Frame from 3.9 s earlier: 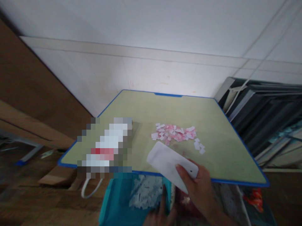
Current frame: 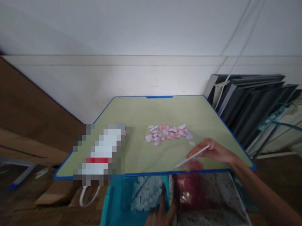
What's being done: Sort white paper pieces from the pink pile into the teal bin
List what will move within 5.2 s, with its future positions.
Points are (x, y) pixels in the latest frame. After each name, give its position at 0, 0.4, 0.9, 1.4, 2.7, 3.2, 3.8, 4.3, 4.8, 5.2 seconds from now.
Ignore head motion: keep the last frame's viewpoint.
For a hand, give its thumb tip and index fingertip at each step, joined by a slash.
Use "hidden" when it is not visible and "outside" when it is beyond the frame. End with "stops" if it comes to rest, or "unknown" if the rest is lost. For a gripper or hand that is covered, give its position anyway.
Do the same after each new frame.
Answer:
white plastic scraper: (191, 158) (197, 161) (203, 164) (207, 170) (216, 150) (184, 157) (188, 141) (212, 144) (197, 155) (158, 167)
small bunch of pink paper pieces: (193, 166) (197, 169) (203, 175) hidden hidden hidden hidden hidden hidden hidden
white paper piece: hidden hidden hidden hidden (185, 149) (160, 156) (127, 164) stops
white paper piece: hidden hidden hidden hidden (193, 150) (174, 152) (142, 158) (142, 158) (142, 158) (135, 162)
white paper piece: hidden hidden hidden hidden hidden hidden hidden (184, 142) (172, 147) (138, 161)
left hand: (167, 222)/(176, 197) outside/(175, 196) outside/(176, 196) outside/(177, 195) unknown
right hand: (197, 157)/(189, 158) (204, 160)/(197, 162) (210, 165)/(205, 166) (213, 173)/(203, 170) (220, 154)/(213, 150) (188, 159)/(180, 158) (190, 146)/(186, 143) (214, 149)/(210, 146) (201, 159)/(194, 156) (166, 171)/(156, 167)

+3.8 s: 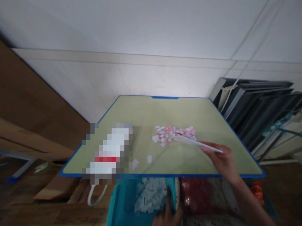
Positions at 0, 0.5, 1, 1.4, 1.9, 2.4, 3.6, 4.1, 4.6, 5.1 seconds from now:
white plastic scraper: (198, 144) (221, 148) (207, 159) (168, 169) (151, 161) (149, 173) (189, 148) (195, 150) (186, 149) (181, 146)
white paper piece: (150, 159) (150, 159) (150, 159) (143, 162) (140, 166) hidden hidden hidden hidden hidden
white paper piece: hidden (192, 144) (180, 149) (146, 161) (144, 166) hidden hidden hidden hidden hidden
left hand: (169, 220)/(182, 199) (173, 220)/(181, 201) (174, 221)/(183, 200) (177, 217)/(183, 200) (175, 216)/(183, 200) (180, 220)/(184, 193) outside/(186, 197) outside/(185, 198) outside/(185, 198) (182, 225)/(185, 198)
right hand: (201, 149)/(195, 146) (224, 153)/(219, 150) (212, 163)/(203, 160) (176, 173)/(166, 169) (157, 164)/(150, 160) (158, 174)/(148, 173) (194, 151)/(189, 150) (198, 151)/(194, 151) (190, 153)/(185, 152) (185, 150)/(180, 150)

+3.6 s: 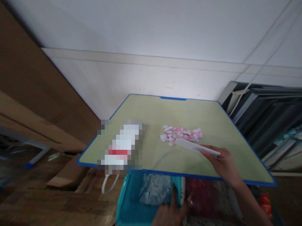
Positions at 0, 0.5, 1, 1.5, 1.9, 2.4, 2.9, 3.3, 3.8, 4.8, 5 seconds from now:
white plastic scraper: (197, 148) (204, 151) (194, 149) (189, 146) (190, 149) (184, 154) (181, 161) (177, 164) (176, 165) (182, 153) (207, 155)
white paper piece: (171, 143) (171, 143) (171, 143) (171, 144) (165, 152) (165, 153) (155, 165) (154, 166) (153, 171) hidden hidden
left hand: (187, 225)/(191, 198) outside/(189, 198) outside/(190, 198) (186, 225)/(190, 198) outside/(191, 197) (184, 225)/(190, 197) (185, 224)/(190, 197) (183, 218)/(190, 198) (186, 220)/(190, 196) (180, 224)/(190, 198) outside/(189, 199)
right hand: (203, 152)/(197, 150) (206, 152)/(202, 152) (199, 153)/(193, 152) (194, 150)/(188, 149) (194, 151)/(190, 153) (189, 157)/(183, 157) (184, 163)/(178, 161) (180, 165)/(175, 166) (179, 167)/(174, 166) (186, 154)/(184, 156) (210, 157)/(209, 160)

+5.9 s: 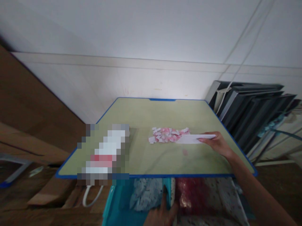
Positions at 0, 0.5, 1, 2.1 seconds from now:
white plastic scraper: (196, 138) (209, 154) (222, 173) (203, 151)
pink paper piece: (185, 153) (194, 161) (200, 176) hidden
right hand: (201, 142)/(200, 142) (213, 157)/(210, 155) (224, 176)/(218, 172) (207, 151)/(206, 151)

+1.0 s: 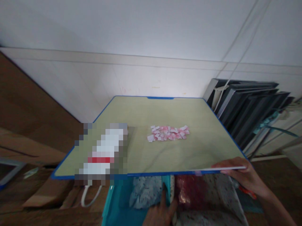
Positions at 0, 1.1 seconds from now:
white plastic scraper: (219, 169) (201, 149)
right hand: (222, 172)/(216, 169) (206, 148)/(205, 148)

